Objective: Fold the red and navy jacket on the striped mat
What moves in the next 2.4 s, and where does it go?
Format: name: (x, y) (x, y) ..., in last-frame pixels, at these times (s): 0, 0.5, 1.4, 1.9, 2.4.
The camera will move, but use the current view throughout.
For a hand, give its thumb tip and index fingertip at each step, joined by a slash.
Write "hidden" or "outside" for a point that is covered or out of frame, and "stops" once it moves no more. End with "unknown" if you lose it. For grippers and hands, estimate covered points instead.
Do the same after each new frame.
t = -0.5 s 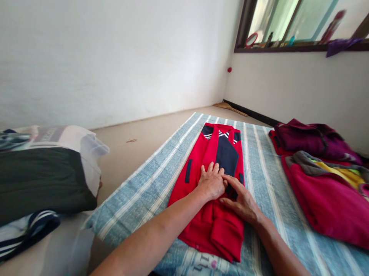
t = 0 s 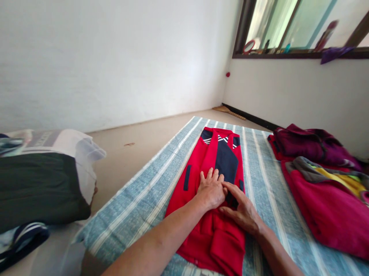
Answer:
left hand: (226, 189)/(223, 176) (227, 188)/(223, 176) (225, 188)/(223, 176) (225, 188)/(223, 176) (217, 184)/(220, 173)

